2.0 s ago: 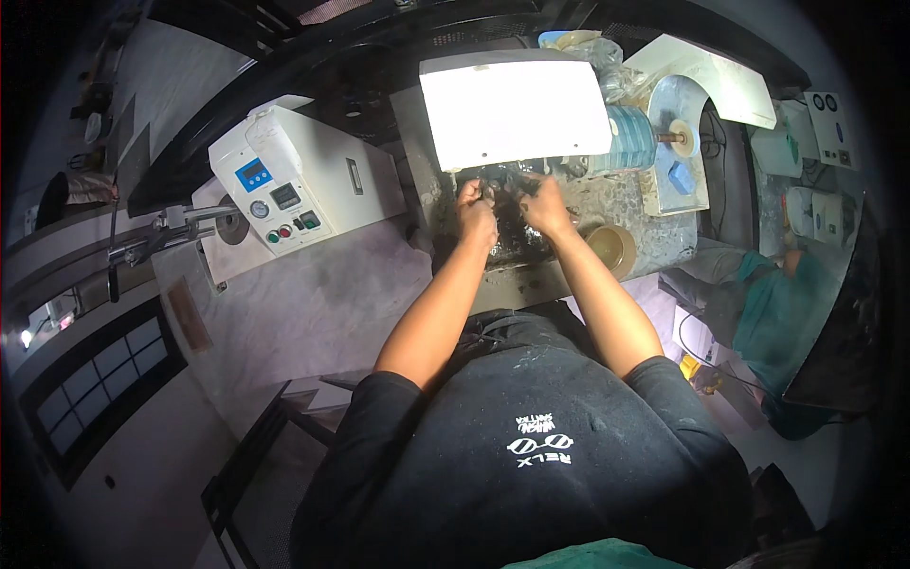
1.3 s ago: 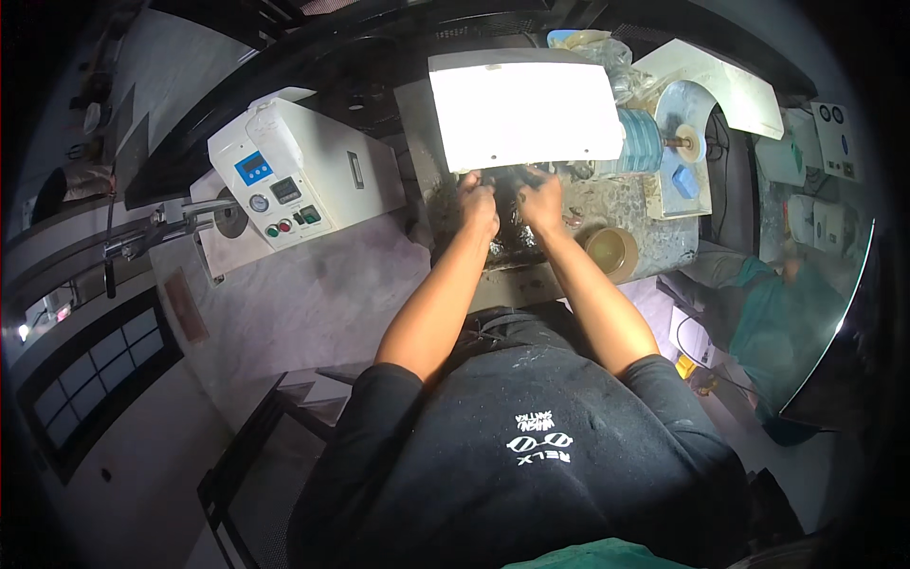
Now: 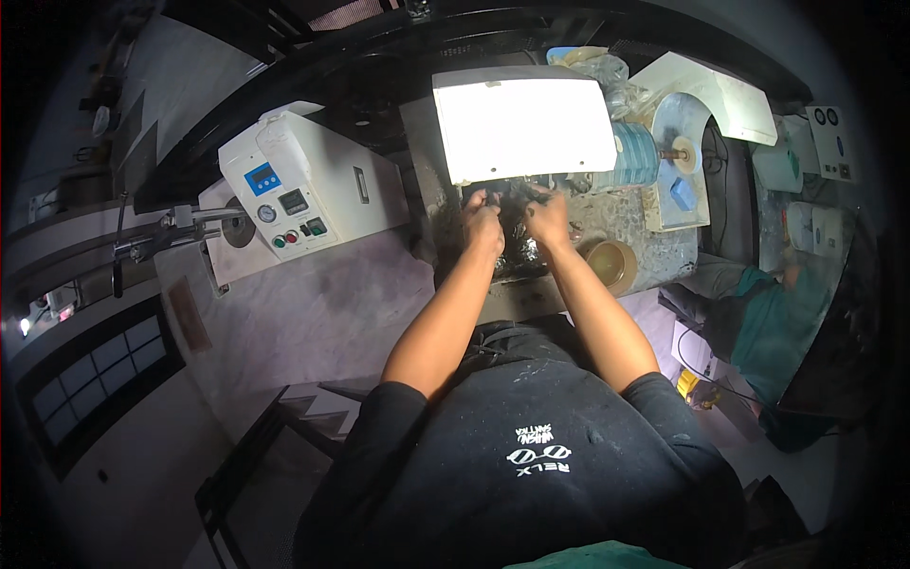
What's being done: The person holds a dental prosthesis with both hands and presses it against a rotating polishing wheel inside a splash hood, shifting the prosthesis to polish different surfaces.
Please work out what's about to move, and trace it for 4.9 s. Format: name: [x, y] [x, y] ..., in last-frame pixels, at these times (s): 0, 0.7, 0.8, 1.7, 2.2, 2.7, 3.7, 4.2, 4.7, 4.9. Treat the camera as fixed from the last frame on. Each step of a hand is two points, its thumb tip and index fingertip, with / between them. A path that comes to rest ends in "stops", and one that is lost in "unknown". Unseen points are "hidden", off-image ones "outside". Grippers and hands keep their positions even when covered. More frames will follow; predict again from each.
pink dental prosthesis: [506, 196] [503, 195] [505, 196] [500, 192] [501, 197] [501, 191] [481, 193] [496, 197] [507, 191] [500, 207]
left hand: [495, 199]/[487, 182] [489, 196]/[484, 185] [492, 202]/[489, 189] [486, 193]/[481, 181] [488, 197]/[483, 182] [481, 188]/[484, 180] [470, 183]/[472, 175] [482, 197]/[480, 182] [485, 192]/[485, 183] [476, 206]/[477, 194]

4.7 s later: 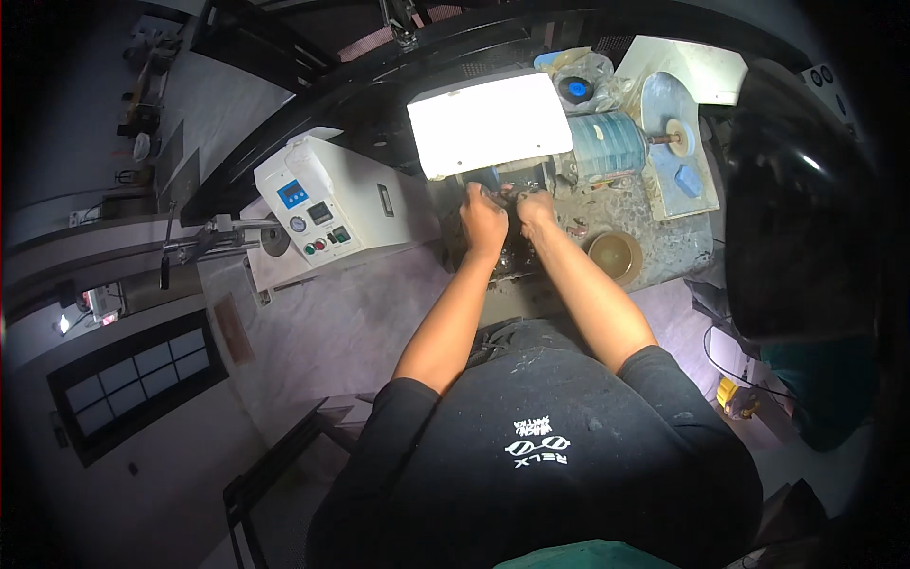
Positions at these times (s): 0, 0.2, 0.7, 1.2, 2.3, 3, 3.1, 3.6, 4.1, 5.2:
pink dental prosthesis: [506, 193] [497, 208] [495, 202] [499, 212] [496, 207] [497, 198] [507, 196] [472, 225] [490, 223] [555, 214]
left hand: [483, 196]/[482, 187] [473, 208]/[473, 197] [465, 204]/[467, 195] [466, 210]/[463, 201] [485, 213]/[485, 201] [478, 195]/[475, 188] [483, 195]/[481, 188] [470, 227]/[473, 209] [480, 224]/[481, 209] [491, 239]/[491, 233]
right hand: [512, 193]/[509, 193] [507, 198]/[502, 192] [538, 196]/[535, 178] [528, 209]/[519, 194] [521, 193]/[515, 182] [514, 183]/[518, 185] [518, 184]/[521, 185] [514, 260]/[523, 238] [524, 241]/[525, 225] [569, 208]/[569, 197]

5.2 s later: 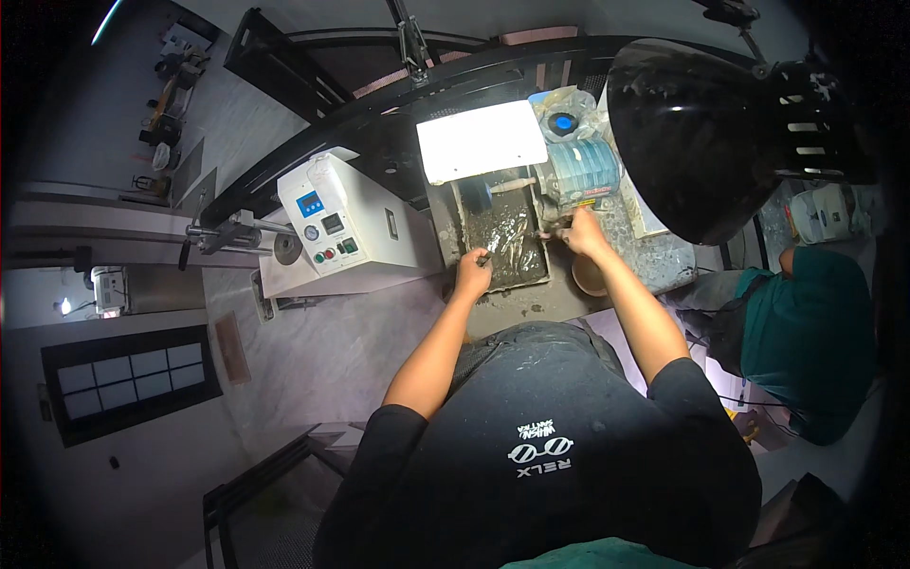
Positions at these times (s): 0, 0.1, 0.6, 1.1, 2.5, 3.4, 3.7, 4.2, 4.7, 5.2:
pink dental prosthesis: [547, 235] [528, 235] [501, 220] [503, 214] [492, 215] [484, 230] [498, 231] [497, 224] [496, 230] [500, 233]
left hand: [489, 256]/[489, 251] [494, 248]/[495, 241] [494, 226]/[496, 213] [487, 217]/[489, 208] [480, 203]/[480, 204] [472, 228]/[472, 222] [483, 235]/[486, 228] [488, 222]/[486, 220] [487, 235]/[488, 228] [486, 233]/[486, 223]
right hand: [560, 229]/[561, 219] [543, 230]/[543, 222] [510, 205]/[516, 200] [510, 203]/[514, 201] [513, 210]/[512, 215] [509, 230]/[504, 219] [504, 226]/[504, 221] [501, 220]/[502, 216] [499, 224]/[499, 222] [513, 233]/[507, 228]

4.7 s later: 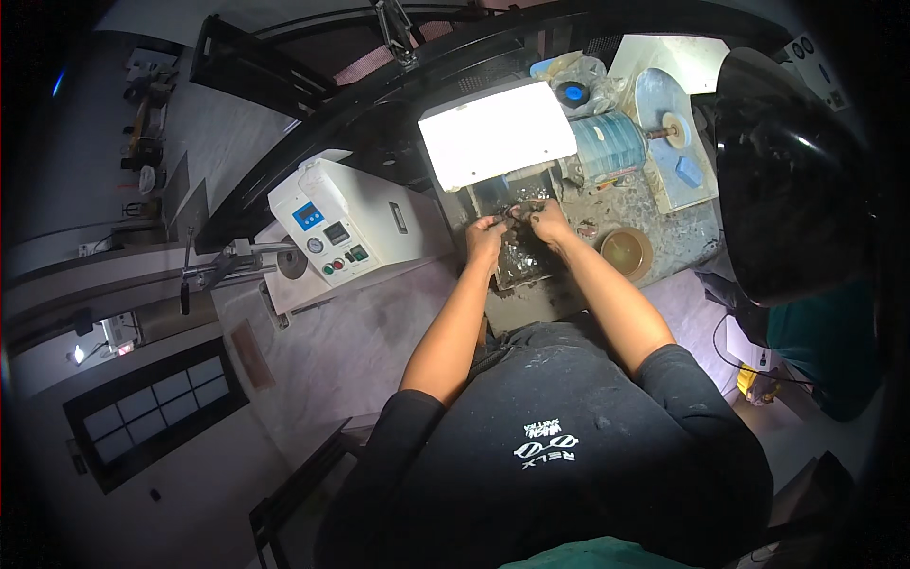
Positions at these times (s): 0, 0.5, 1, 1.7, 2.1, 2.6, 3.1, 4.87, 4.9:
pink dental prosthesis: [513, 216] [518, 219] [515, 216] [515, 213] [530, 225] [506, 255] [504, 269] [523, 219] [525, 219]
left hand: [504, 222]/[504, 214] [502, 220]/[501, 208] [498, 222]/[501, 210] [503, 219]/[504, 212] [513, 234]/[514, 226] [505, 255]/[499, 246] [496, 267]/[492, 261] [514, 226]/[513, 216] [512, 226]/[511, 214]
right hand: [517, 211]/[516, 209] [532, 218]/[525, 213] [536, 203]/[529, 199] [535, 193]/[536, 194] [547, 225]/[548, 218] [547, 231]/[545, 200] [503, 248]/[493, 207] [536, 227]/[535, 208] [535, 224]/[534, 210]

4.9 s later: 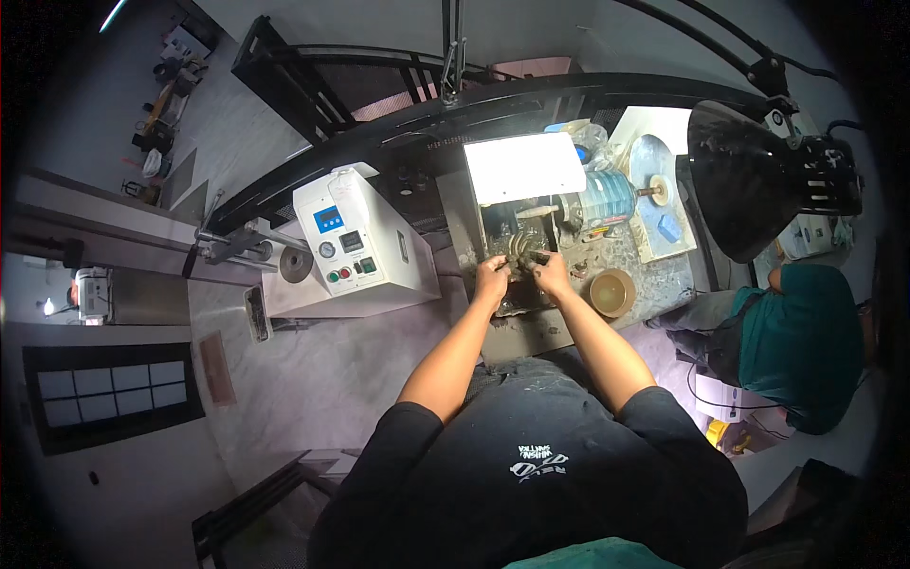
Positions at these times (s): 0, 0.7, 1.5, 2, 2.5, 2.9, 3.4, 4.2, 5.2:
pink dental prosthesis: [519, 257] [516, 249] [512, 246] [512, 248] [503, 248] [488, 258] [498, 258] [508, 244] [507, 245]
left hand: [507, 263]/[506, 254] [502, 248]/[500, 239] [501, 247]/[499, 240] [502, 247]/[501, 237] [490, 247]/[491, 240] [487, 253]/[485, 245] [492, 258]/[494, 248] [497, 242]/[494, 236] [496, 245]/[496, 240]
right hand: [529, 262]/[528, 250] [530, 240]/[526, 237] [529, 239]/[526, 239] [534, 243]/[530, 240] [526, 247]/[530, 244] [517, 313]/[515, 295] [526, 259]/[518, 244] [524, 237]/[519, 238] [526, 235]/[520, 237]

